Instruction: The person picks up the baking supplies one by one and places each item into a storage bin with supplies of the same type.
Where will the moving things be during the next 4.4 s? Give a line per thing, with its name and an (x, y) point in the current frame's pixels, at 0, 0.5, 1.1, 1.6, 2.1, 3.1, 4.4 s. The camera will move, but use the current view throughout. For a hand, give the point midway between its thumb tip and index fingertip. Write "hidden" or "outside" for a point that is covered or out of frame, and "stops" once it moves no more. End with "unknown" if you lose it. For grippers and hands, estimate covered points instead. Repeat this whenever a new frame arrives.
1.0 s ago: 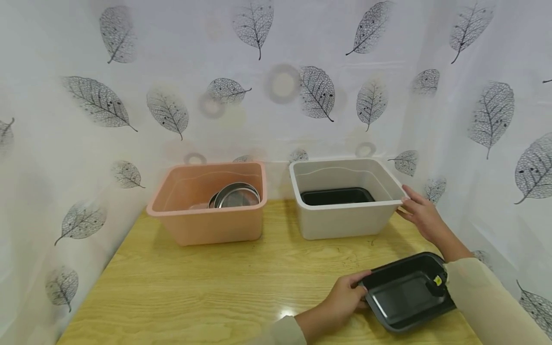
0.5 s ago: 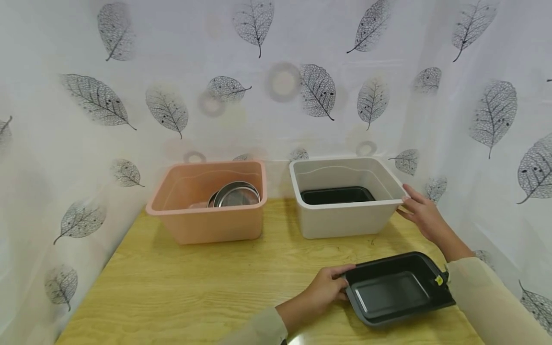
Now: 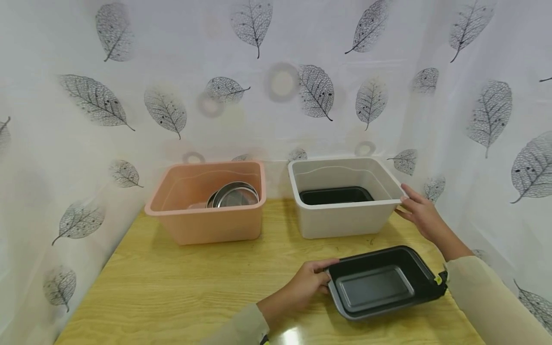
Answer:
dark gray rectangular loaf pan: (383, 282) (362, 279) (348, 257) (349, 239) (340, 207) (341, 176) (337, 189)
left hand: (337, 270) (316, 265) (302, 244) (300, 227) (294, 199) (304, 165) (315, 172)

